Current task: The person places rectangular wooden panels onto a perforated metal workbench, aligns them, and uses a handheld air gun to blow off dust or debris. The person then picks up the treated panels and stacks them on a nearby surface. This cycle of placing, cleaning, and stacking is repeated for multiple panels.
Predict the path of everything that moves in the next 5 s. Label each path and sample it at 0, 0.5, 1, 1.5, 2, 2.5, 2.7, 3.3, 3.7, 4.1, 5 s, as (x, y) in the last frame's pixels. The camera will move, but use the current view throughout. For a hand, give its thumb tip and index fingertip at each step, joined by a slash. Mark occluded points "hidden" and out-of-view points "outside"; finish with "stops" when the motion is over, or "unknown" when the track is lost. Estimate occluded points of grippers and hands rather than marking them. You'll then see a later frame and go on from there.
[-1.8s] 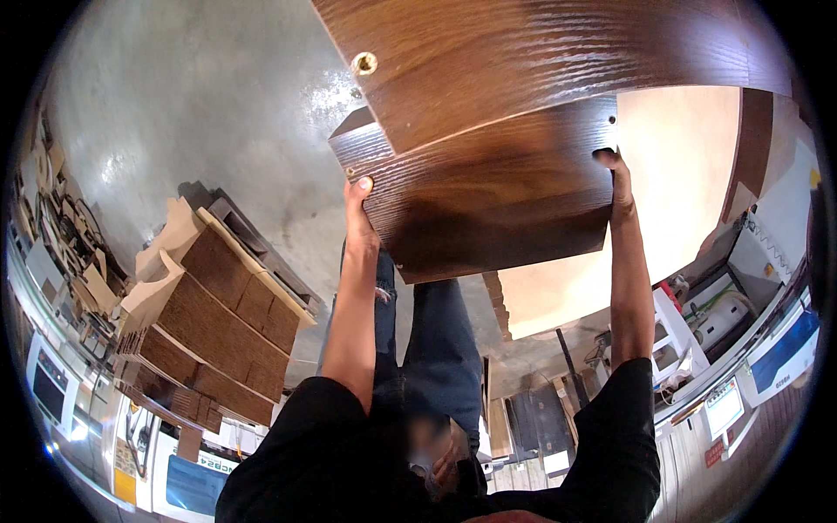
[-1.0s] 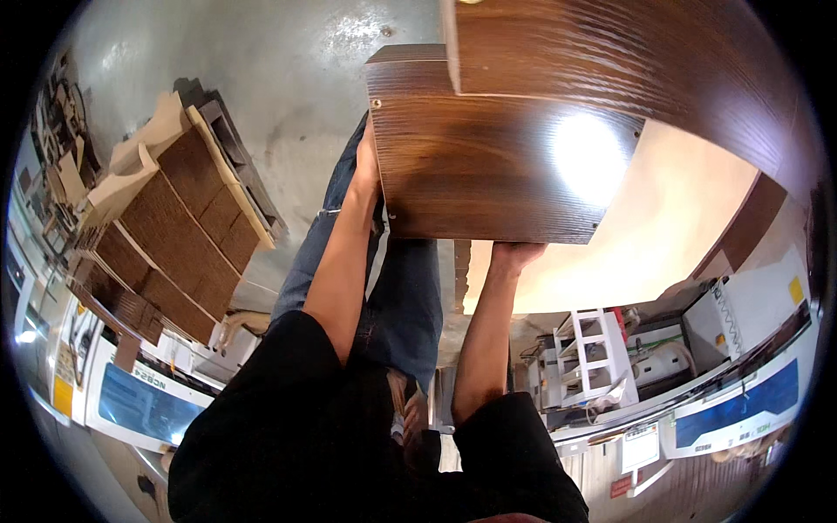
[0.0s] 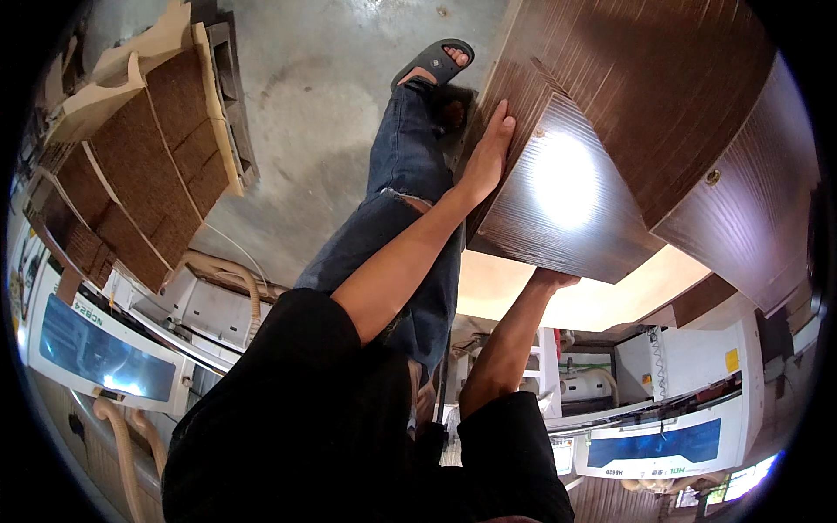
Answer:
stack of dark wooden panels with drilled holes: (560, 207) (564, 210) (563, 213) (558, 217) (556, 220) (553, 211) (573, 210) (584, 202) (581, 204) (599, 211) (603, 230)
right hand: (590, 260)/(586, 234) (594, 266)/(585, 238) (593, 265)/(591, 241) (593, 265)/(590, 241) (590, 262)/(587, 242) (597, 273)/(590, 251) (640, 300)/(636, 279) (671, 237)/(663, 224) (572, 278)/(559, 242) (566, 267)/(560, 223) (491, 223)/(478, 182)

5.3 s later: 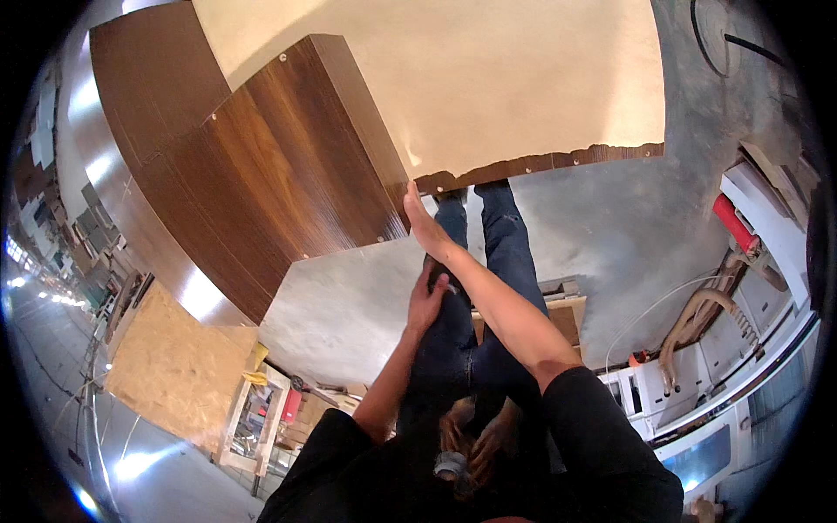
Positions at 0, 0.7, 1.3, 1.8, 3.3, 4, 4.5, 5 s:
left hand: (446, 274)/(430, 256) (414, 310)/(411, 308) (704, 247)/(695, 224) (668, 172)/(645, 166) unknown
right hand: (408, 193)/(412, 180) (599, 320)/(593, 335) (706, 285)/(698, 279) (763, 214)/(755, 211) unknown

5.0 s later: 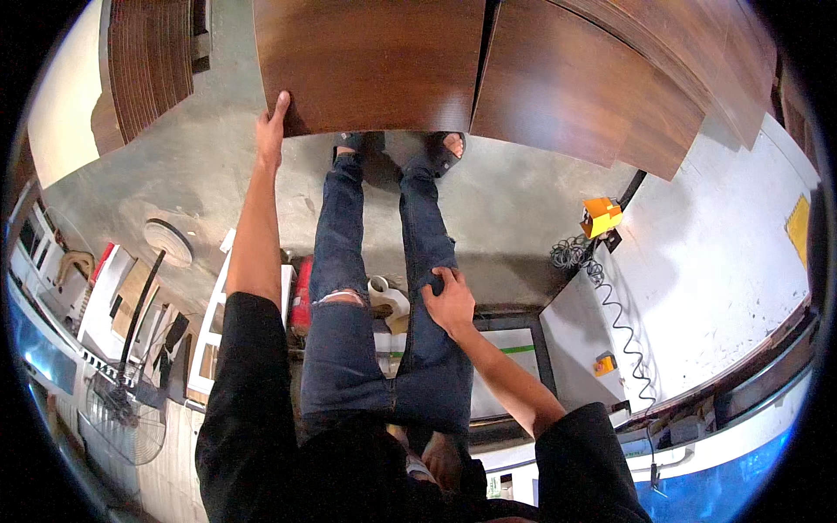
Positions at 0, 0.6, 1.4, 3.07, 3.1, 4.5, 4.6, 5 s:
stack of plain brown wooden panels: (371, 60) (355, 83) (335, 103) (518, 430) (522, 434) (496, 466) (494, 467) (490, 462)
left hand: (284, 95)/(277, 103) (274, 124)/(295, 121) (263, 118)/(271, 117) (474, 376)/(453, 313) (502, 388)/(480, 323) (541, 451)/(547, 434) (538, 456)/(541, 439) (530, 451)/(533, 438)
right hand: (427, 287)/(438, 269) (422, 282)/(435, 267) (441, 103)/(465, 99) (479, 441)/(469, 407) (479, 446)/(470, 413) (446, 469)/(436, 455) (446, 468)/(435, 453) (439, 461)/(431, 447)

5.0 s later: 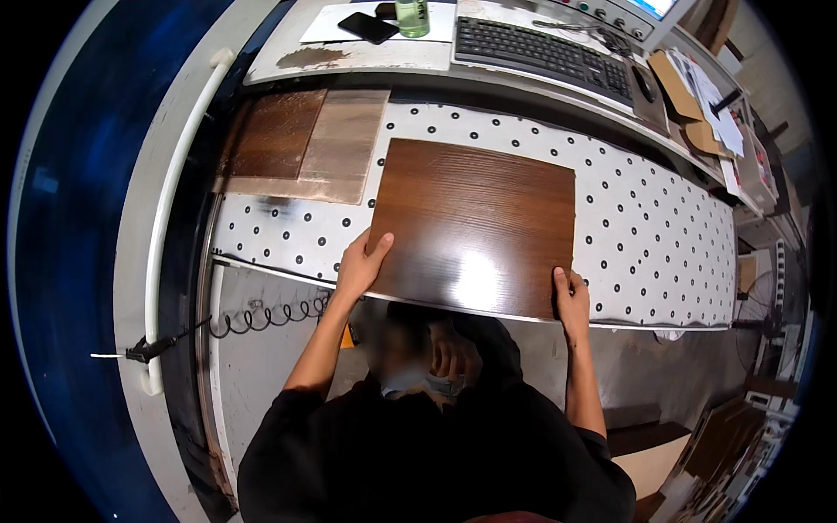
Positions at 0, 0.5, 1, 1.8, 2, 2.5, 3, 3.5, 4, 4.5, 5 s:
black air gun with coiled hose: (148, 349) (144, 351) (288, 281) (381, 250) (417, 222) (368, 242) (386, 289) (302, 284) (258, 291) (281, 259) (207, 281)
brown wooden panel with drilled holes: (272, 135) (272, 135) (272, 135) (272, 135) (272, 135) (281, 144) (292, 215) (274, 227) (284, 223) stops
left hand: (390, 236)/(383, 227) (155, 335)/(128, 377) (298, 290)/(309, 258) (383, 274)/(375, 207) (321, 165)/(314, 141) (303, 170)/(296, 151) (327, 257)/(318, 233) (304, 299)/(315, 267) (251, 291)/(273, 299) (279, 261)/(292, 272) (211, 280)/(218, 294)
right hand: (559, 269)/(559, 270) (552, 228)/(556, 214) (493, 226)/(498, 215) (356, 280)/(378, 243) (410, 252)/(391, 244) (363, 280)/(372, 301) (385, 330)/(411, 342) (321, 331)/(335, 289) (334, 275)/(345, 246) (343, 270)/(354, 242) (347, 271)/(353, 243)

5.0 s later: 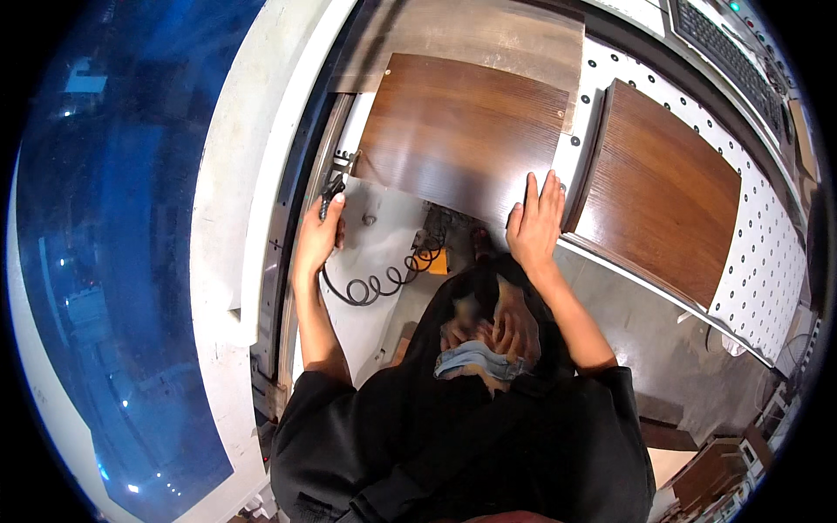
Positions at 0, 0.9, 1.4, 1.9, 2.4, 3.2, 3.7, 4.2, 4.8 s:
black air gun with coiled hose: (332, 196) (342, 246) (236, 283) stops
brown wooden panel with drilled holes: (460, 136) (462, 137) (458, 144) (469, 143) (622, 207) (730, 289) (734, 275) (744, 271) (744, 271)
plain brown wooden panel: hidden hidden hidden hidden hidden hidden hidden (657, 189) (621, 163)
left hand: (341, 195)/(343, 212) (353, 252)/(357, 250) (249, 261)/(217, 273) (374, 183)/(344, 148) (509, 187)/(515, 138) (680, 299)/(708, 273) (548, 149)/(550, 110) (458, 91)/(421, 65) (403, 83)/(374, 60)
right hand: (521, 206)/(535, 176) (520, 206)/(526, 179) (521, 261)/(531, 237) (488, 223)/(478, 212) (629, 325)/(635, 296) (710, 341)/(721, 338) (723, 325)/(726, 322) (704, 266)/(720, 259) (675, 242)/(695, 233)

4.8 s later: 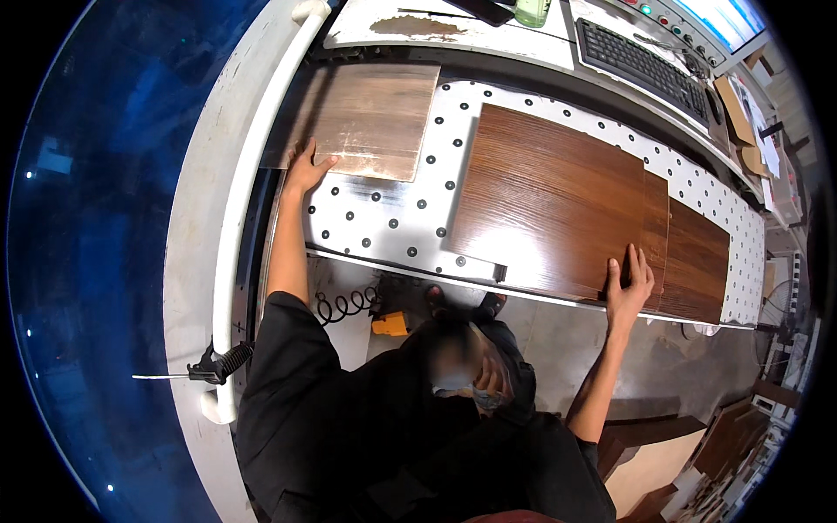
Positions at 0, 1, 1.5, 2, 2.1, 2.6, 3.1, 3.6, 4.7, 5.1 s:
plain brown wooden panel: (549, 203) (378, 126) (372, 109) (346, 107) (338, 105) (320, 107) (322, 109) (322, 110) (307, 110) (312, 109)
left hand: (337, 161)/(310, 139) (370, 183)/(331, 184) (399, 157)/(342, 160) (361, 154)/(310, 156) (352, 152)/(305, 151) (315, 149)/(283, 150) (318, 148)/(281, 152) (316, 151)/(280, 153) stops
right hand: (614, 262)/(633, 247) (440, 251)/(450, 222) (435, 252)/(446, 223) (433, 253)/(446, 225) (434, 253)/(446, 224) (417, 241)/(428, 206) (410, 186)/(418, 156) (358, 174)/(367, 140) (336, 167)/(349, 136) unknown

